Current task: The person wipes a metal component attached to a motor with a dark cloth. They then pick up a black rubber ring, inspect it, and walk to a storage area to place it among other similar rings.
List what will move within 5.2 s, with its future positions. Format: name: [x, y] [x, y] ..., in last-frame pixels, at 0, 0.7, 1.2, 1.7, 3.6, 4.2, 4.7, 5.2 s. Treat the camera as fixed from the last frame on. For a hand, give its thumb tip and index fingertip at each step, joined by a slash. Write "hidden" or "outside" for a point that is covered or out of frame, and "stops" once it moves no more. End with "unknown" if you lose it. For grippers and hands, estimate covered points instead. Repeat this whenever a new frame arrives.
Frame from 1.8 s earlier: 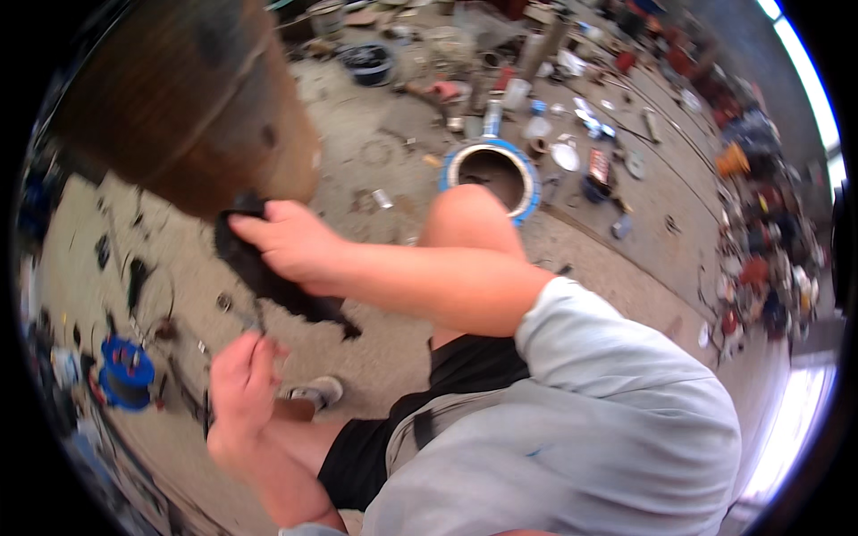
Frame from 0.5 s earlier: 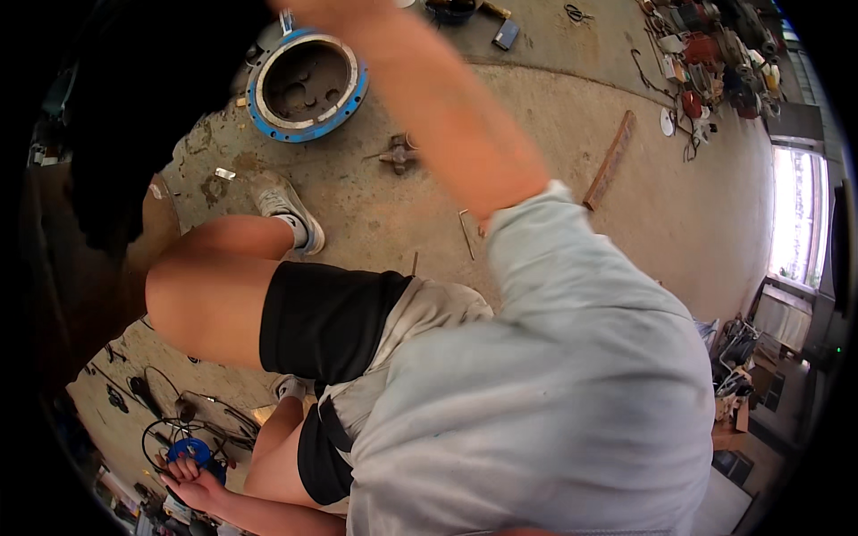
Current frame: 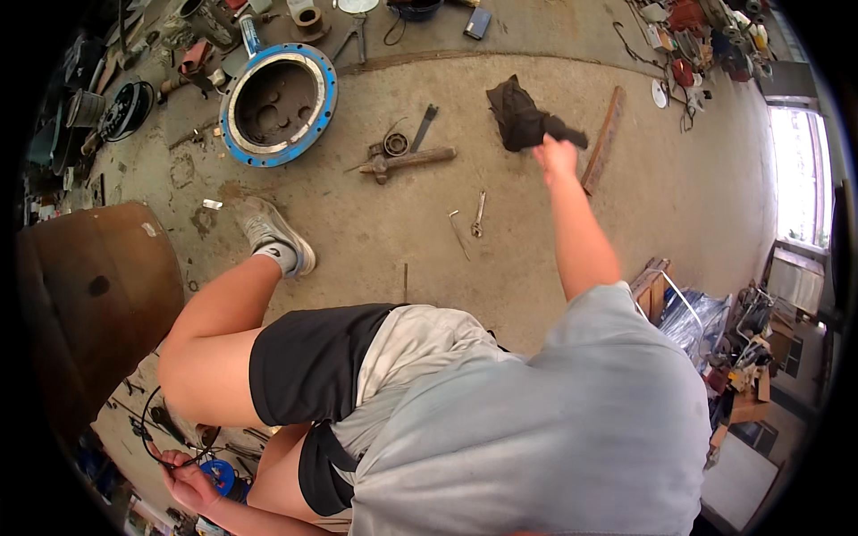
dark cloth: [523, 118] [499, 147] hidden hidden hidden hidden hidden hidden
black rubber ring with blue patches: [178, 429] [195, 412] [179, 422] [185, 407] [190, 466] [189, 465] [190, 464] [191, 457]
left hand: [161, 460]/[152, 440] [180, 446]/[179, 441] [172, 434]/[165, 428] [177, 422]/[171, 413] [200, 476]/[183, 456] [200, 474]/[182, 457] [203, 474]/[183, 455] [198, 470]/[192, 461]
right hand: [544, 134]/[543, 140] [245, 236]/[258, 247] [90, 376]/[97, 353] unknown

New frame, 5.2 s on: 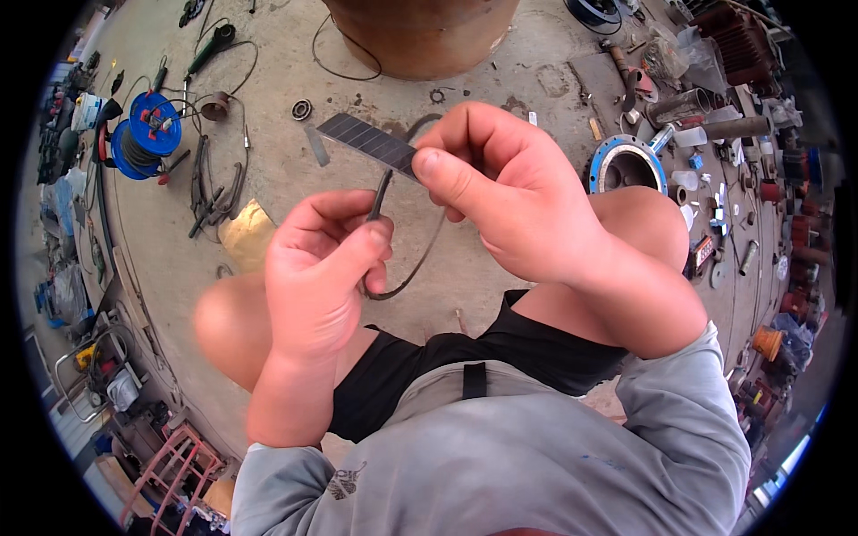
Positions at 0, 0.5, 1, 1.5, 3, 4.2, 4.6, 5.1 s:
black rubber ring with blue patches: [399, 208] [391, 200] [394, 174] [473, 233] [456, 230] [439, 227] [445, 226] [433, 217]
snap-off knife blade: [370, 143] [381, 132] [418, 90] [367, 100] [347, 163] [357, 137] [347, 156] [344, 154]
left hand: [368, 223]/[366, 197] [337, 198]/[348, 204] [363, 207]/[375, 193] [338, 212]/[379, 206] [349, 220]/[390, 225] [341, 224]/[371, 198] [336, 219]/[367, 191] [337, 218]/[363, 199]
right hand: [443, 158]/[437, 168] [430, 143]/[413, 173] [479, 93]/[442, 120] [422, 129]/[410, 129] [412, 180]/[411, 192] [421, 165]/[421, 175] [410, 175]/[417, 180] [412, 176]/[419, 181]

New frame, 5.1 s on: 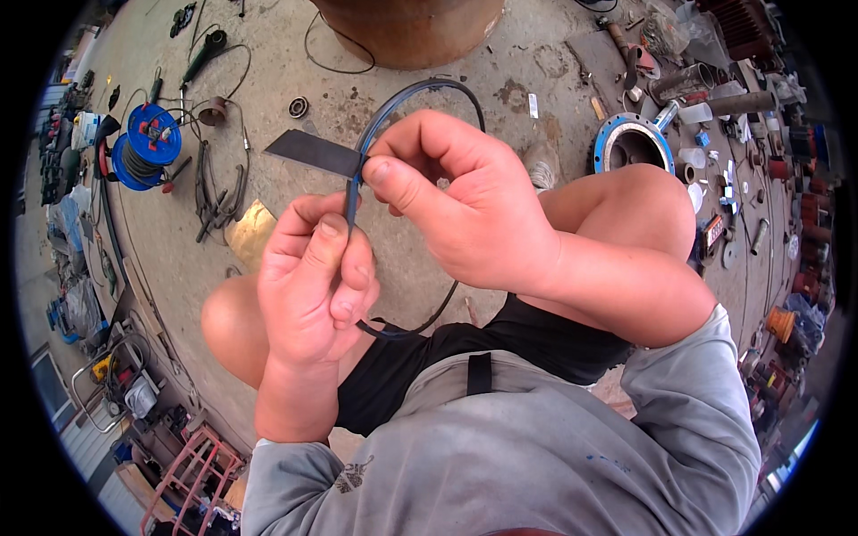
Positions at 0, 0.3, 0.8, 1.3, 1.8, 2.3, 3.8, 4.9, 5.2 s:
black rubber ring with blue patches: [418, 209] [421, 209] [422, 211] [420, 213] [409, 210] [367, 195] [414, 179] [383, 129] [380, 127]
snap-off knife blade: [315, 153] [312, 166] [306, 181] [302, 191] [300, 193] [320, 158] [378, 49] outside outside
left hand: [320, 217]/[345, 196] [318, 215]/[342, 196] [316, 216]/[334, 194] [314, 215]/[331, 201] [314, 216]/[333, 210] [328, 207]/[344, 188] [335, 180]/[376, 186] [324, 189]/[313, 155] [283, 191]/[285, 161]
right hand: [384, 169]/[395, 173] [378, 182]/[393, 183] [373, 195]/[391, 188] [371, 205]/[381, 194] [368, 211]/[378, 209] [371, 185]/[374, 198] [428, 80]/[405, 97] [452, 3]/[435, 13] [408, 43]/[401, 52]

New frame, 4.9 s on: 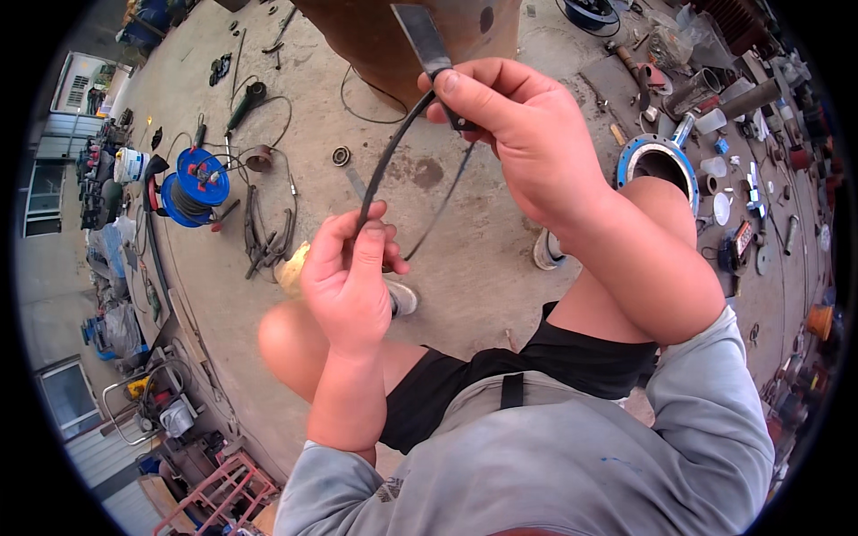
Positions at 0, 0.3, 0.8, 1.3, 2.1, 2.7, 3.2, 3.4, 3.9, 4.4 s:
black rubber ring with blue patches: [413, 177] [410, 176] [462, 244] [444, 229] stops
snap-off knife blade: [429, 54] [393, 86] [364, 159] [382, 156] [365, 183] [372, 166] [363, 178] [363, 180] [367, 171] [375, 161]
left hand: [372, 225]/[361, 198] [340, 226]/[340, 203] [344, 240]/[364, 223] [350, 233]/[369, 217] [358, 239]/[369, 219] [359, 241]/[368, 219] [362, 240]/[371, 220] [363, 241]/[372, 220] [358, 236]/[371, 216] [353, 238]/[372, 219]
right hand: [448, 82]/[440, 86] [420, 119]/[418, 122] [405, 185]/[409, 195] [423, 179]/[420, 190] [411, 207]/[410, 212] [417, 190]/[416, 197] [409, 205]/[412, 205] [409, 208]/[411, 207] [407, 199]/[412, 202] [414, 184]/[419, 190]

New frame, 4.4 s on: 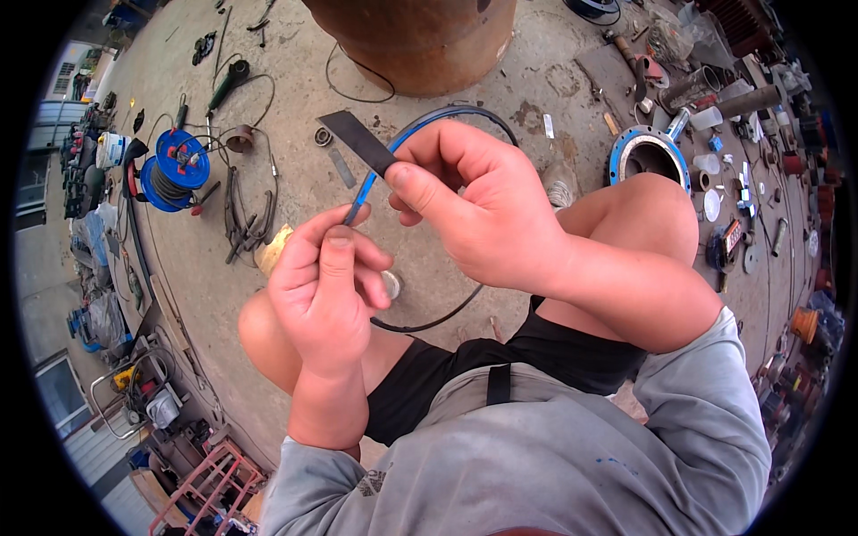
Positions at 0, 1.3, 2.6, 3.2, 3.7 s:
black rubber ring with blue patches: [434, 217] [442, 226] [453, 226] [456, 229] [438, 220]
snap-off knife blade: [359, 143] [360, 153] [378, 128] [350, 172] [355, 166]
left hand: [333, 231]/[354, 208] [327, 230]/[356, 210] [327, 224]/[364, 215] stops
right hand: [404, 171]/[410, 178] [400, 183]/[407, 187] [412, 159]/[415, 162] [404, 195]/[406, 198] [405, 194]/[411, 197]

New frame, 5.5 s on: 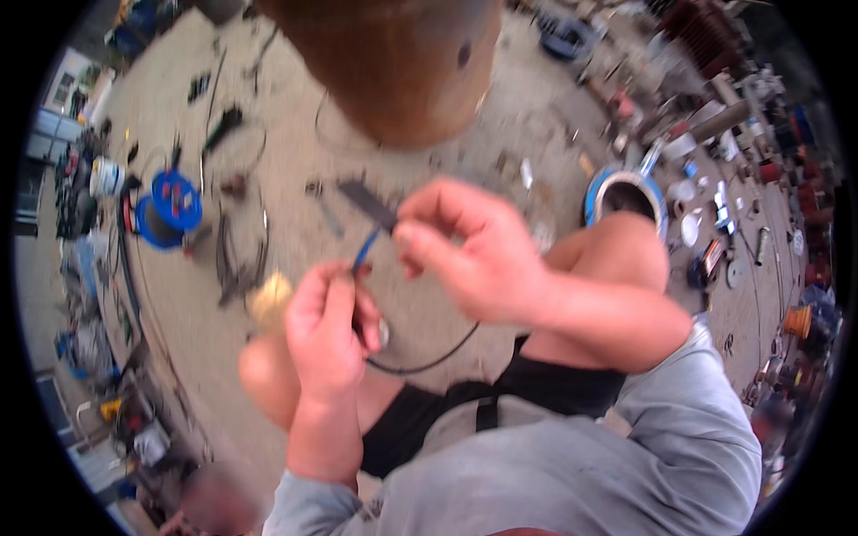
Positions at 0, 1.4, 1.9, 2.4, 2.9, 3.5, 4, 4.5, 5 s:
black rubber ring with blue patches: [426, 275] [330, 202] [62, 266] [68, 383] hidden hidden hidden hidden outside
snap-off knife blade: [367, 205] [440, 94] hidden outside hidden hidden hidden hidden hidden
left hand: [344, 274]/[361, 269] [330, 206]/[337, 207] [64, 326]/[63, 330] unknown
right hand: [407, 231]/[408, 230] [444, 108]/[450, 110] unknown

